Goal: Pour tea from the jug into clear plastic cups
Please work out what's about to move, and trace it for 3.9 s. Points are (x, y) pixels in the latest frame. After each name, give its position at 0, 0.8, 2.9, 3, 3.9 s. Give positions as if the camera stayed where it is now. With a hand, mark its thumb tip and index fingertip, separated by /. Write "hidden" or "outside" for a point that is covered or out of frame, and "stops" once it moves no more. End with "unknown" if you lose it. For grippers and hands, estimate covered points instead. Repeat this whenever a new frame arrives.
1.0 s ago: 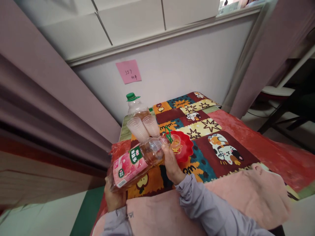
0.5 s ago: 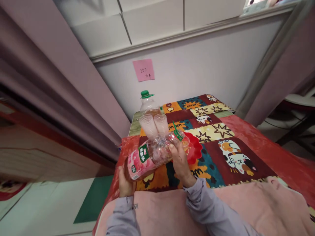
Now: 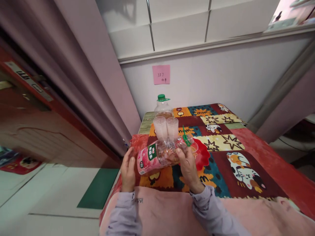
clear tea jug with pink label and green handle: (158, 155) (159, 149) (153, 151) (153, 152) (155, 150)
clear plastic cup: (193, 148) (193, 148) (233, 123) stops
left hand: (133, 155)/(133, 146) (160, 164)/(148, 139) (153, 162)/(141, 141) (153, 163)/(140, 141) (156, 166)/(142, 142)
right hand: (177, 147)/(177, 143) (178, 149)/(176, 142) (231, 121)/(240, 118) (230, 122)/(239, 119) (175, 124)/(174, 122)

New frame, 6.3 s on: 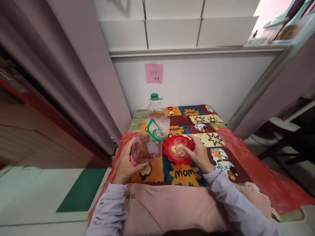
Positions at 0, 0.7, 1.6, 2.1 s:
clear tea jug with pink label and green handle: (146, 147) (156, 151) (150, 153) (150, 153)
left hand: (148, 161)/(134, 138) (154, 166)/(145, 139) (125, 158)/(128, 153) (123, 156)/(127, 151)
right hand: (182, 145)/(186, 136) (156, 169)/(161, 145) (158, 170)/(163, 145) (158, 167)/(163, 143)

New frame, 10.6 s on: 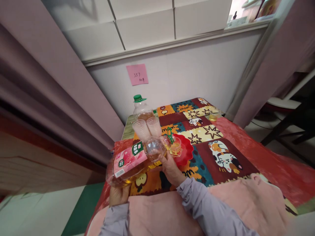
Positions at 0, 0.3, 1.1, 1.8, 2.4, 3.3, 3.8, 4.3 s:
left hand: (115, 169)/(117, 158) (115, 169)/(117, 160) (116, 168)/(120, 159) (114, 170)/(122, 160) (113, 176)/(109, 160) (133, 175)/(123, 149) (140, 175)/(127, 148) (140, 172)/(127, 147)
right hand: (158, 154)/(157, 145) (158, 154)/(158, 144) (158, 154)/(158, 142) (153, 159)/(161, 138) (141, 169)/(152, 142) (176, 148)/(180, 136) (172, 148)/(176, 138) (171, 148)/(175, 139)

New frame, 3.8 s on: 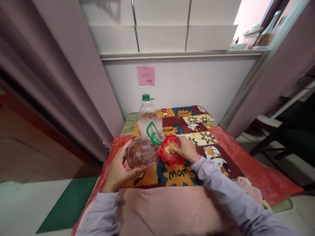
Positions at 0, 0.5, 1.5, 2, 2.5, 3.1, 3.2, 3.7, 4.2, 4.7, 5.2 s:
clear plastic cup: (173, 146) (173, 145) (217, 128) stops
clear plastic cup: hidden hidden hidden hidden hidden hidden hidden (145, 127) (145, 125) (150, 112) (175, 146)
right hand: (171, 147)/(175, 139) (170, 147)/(174, 139) (214, 126)/(221, 125) (214, 127)/(221, 126) (214, 128)/(224, 125) (175, 119)/(175, 120) (162, 122)/(161, 123) (146, 127)/(146, 128) (148, 125)/(147, 128) (152, 111)/(153, 113) (178, 147)/(180, 149)

